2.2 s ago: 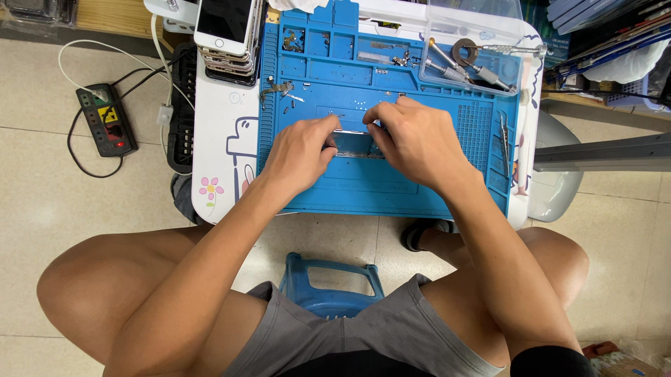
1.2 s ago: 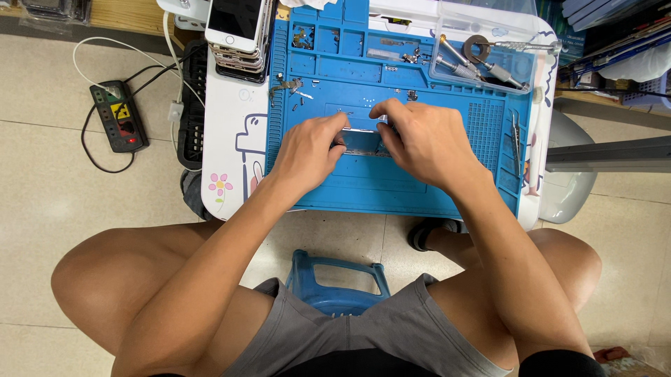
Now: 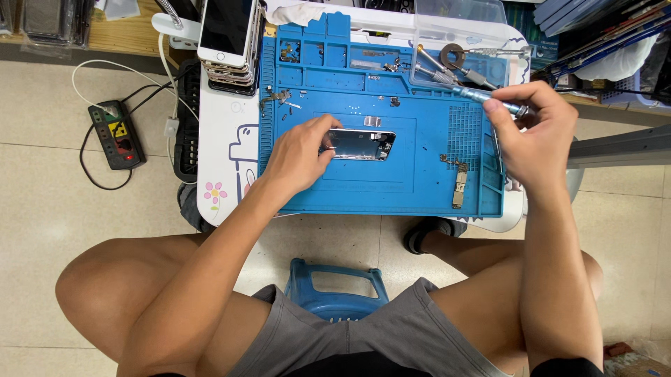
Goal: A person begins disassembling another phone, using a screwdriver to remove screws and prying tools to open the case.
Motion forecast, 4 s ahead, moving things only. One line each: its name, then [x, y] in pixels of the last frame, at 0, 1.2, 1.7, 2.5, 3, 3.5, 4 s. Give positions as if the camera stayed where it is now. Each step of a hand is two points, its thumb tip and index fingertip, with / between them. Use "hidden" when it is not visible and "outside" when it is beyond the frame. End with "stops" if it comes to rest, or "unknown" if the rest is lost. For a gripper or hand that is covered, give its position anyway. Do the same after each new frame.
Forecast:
opened phone housing: [358, 145] [373, 160] stops
light blue precision screwdriver: [484, 99] [496, 69] [498, 71] [492, 62] stops
left hand: [330, 151]/[339, 129] [352, 173]/[363, 135] [353, 174]/[359, 136] stops
right hand: [490, 101]/[493, 97] [514, 76]/[506, 63] [510, 80]/[507, 76] [489, 80]/[494, 74] [499, 80]/[506, 74] [437, 75]/[450, 54] [440, 75]/[457, 60]

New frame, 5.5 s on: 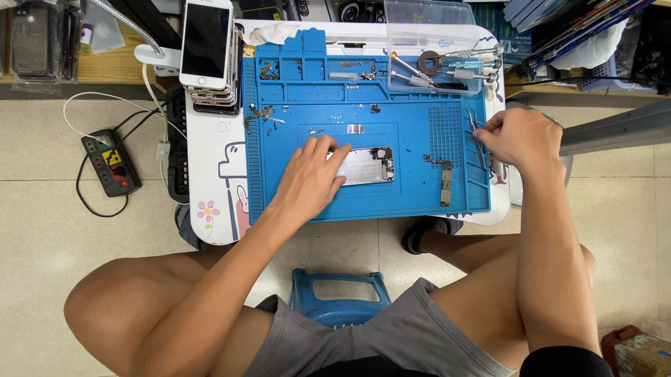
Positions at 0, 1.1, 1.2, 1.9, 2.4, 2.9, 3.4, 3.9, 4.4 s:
curved metal tweezers: [478, 138] [410, 110] [398, 108] [381, 95] [375, 93] [376, 89] [383, 95] [406, 132] [408, 153]
left hand: [342, 178]/[348, 145] [361, 181]/[352, 187] [364, 189]/[353, 194] [381, 200]/[365, 204] [367, 203]/[364, 205] [369, 196]/[363, 199] [363, 190]/[354, 196] [356, 186]/[352, 187] [350, 183]/[348, 184]
right hand: [473, 131]/[488, 136] [408, 114]/[407, 105] [398, 110]/[394, 104] [382, 94]/[379, 89] [380, 93]/[376, 89] [381, 92]/[376, 90] [386, 95]/[381, 95] [410, 129]/[406, 131] [408, 152]/[404, 152]

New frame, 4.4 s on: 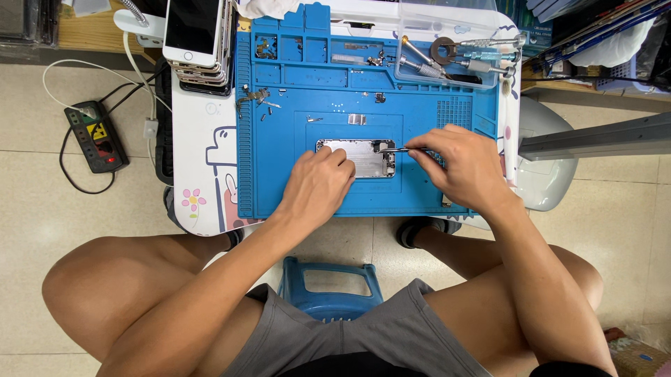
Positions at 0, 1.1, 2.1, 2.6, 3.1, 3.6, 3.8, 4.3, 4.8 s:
opened phone housing: [356, 159] [357, 158] [359, 160] [363, 160] [368, 170] [370, 179] [371, 179] [368, 174] [364, 161]
curved metal tweezers: [413, 150] [385, 170] [386, 172] [389, 171] [416, 149] [420, 142] [423, 129] [442, 111] [439, 72]
left hand: [348, 177]/[346, 178] [350, 177]/[347, 178] [346, 178]/[356, 146] [346, 178]/[355, 142] [348, 171]/[360, 160] [344, 171]/[355, 170] [344, 173]/[355, 171] [344, 172]/[353, 170] [344, 162]/[348, 163]
right hand: [413, 149]/[409, 149] [390, 170]/[387, 172] [390, 171]/[387, 173] [393, 173]/[390, 173] [421, 151]/[416, 148] [425, 142]/[418, 130] [435, 133]/[418, 135] [431, 106]/[432, 95] [427, 73]/[427, 69]

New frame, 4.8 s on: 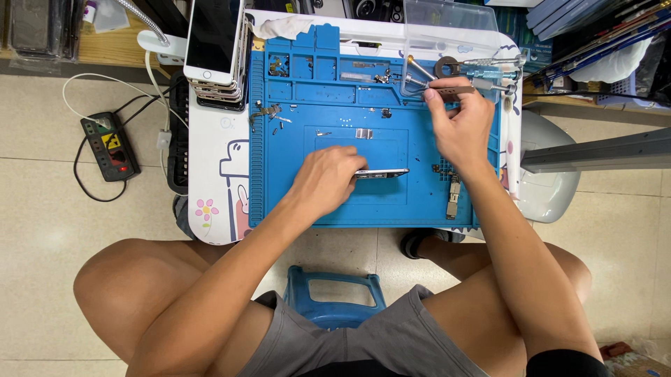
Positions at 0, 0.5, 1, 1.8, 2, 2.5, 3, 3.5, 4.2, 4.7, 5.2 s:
curved metal tweezers: [443, 91] [425, 92] [420, 93] [417, 93] [415, 94] [419, 97] [418, 99] [422, 106] [417, 147] [418, 145] [439, 135]
left hand: [351, 174]/[356, 176] [385, 189]/[369, 167] [376, 154]/[359, 177] [373, 154]/[364, 172] [373, 155]/[365, 172] [373, 155]/[364, 171] [370, 156]/[364, 171] [369, 144]/[373, 156] [371, 153]/[377, 141] [373, 157]/[379, 152] [376, 155]/[378, 153]
right hand: [432, 91]/[432, 88] [415, 92]/[414, 90] [413, 92]/[411, 91] [409, 91]/[407, 88] [409, 92]/[407, 89] [412, 94]/[410, 94] [411, 96]/[409, 96] [411, 100]/[405, 102] [408, 144]/[400, 149] [405, 146]/[398, 147] [424, 134]/[419, 137]

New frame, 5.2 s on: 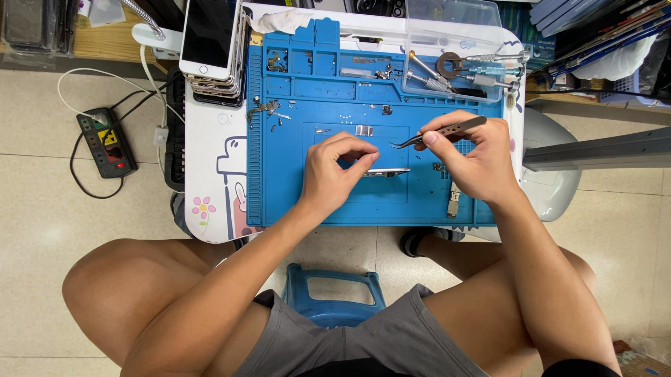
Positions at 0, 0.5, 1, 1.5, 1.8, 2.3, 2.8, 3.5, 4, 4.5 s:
light blue precision screwdriver: [489, 70] [489, 70] [489, 70] [489, 70] [489, 70] [491, 69] [510, 52] [456, 111] [466, 106] [427, 143]
curved metal tweezers: [440, 133] [499, 105] [539, 117] [496, 144] stops
right hand: [425, 131]/[420, 135] [482, 103]/[476, 106] [529, 118]/[519, 107] [496, 146]/[496, 142] [512, 113]/[511, 118] [515, 67]/[516, 70] [546, 48]/[552, 44] [459, 111]/[470, 99] [451, 103]/[443, 106] [407, 141]/[409, 142]

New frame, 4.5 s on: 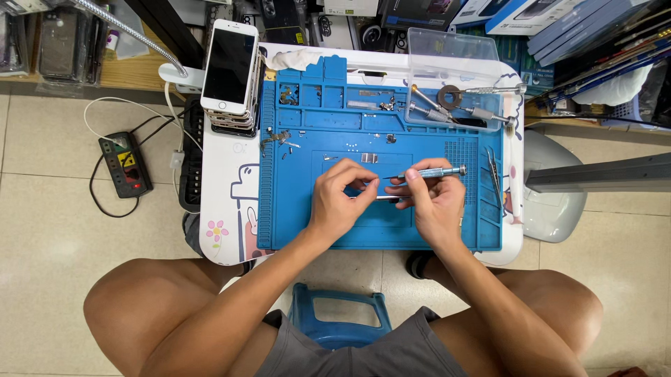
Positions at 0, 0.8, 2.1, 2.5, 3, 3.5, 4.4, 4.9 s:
left hand: [375, 180]/[378, 178] [378, 181]/[379, 178] [379, 180]/[380, 178] [380, 182]/[378, 175] [379, 181]/[382, 177] [379, 183]/[383, 179] [372, 179]/[373, 185] [355, 202]/[362, 196]

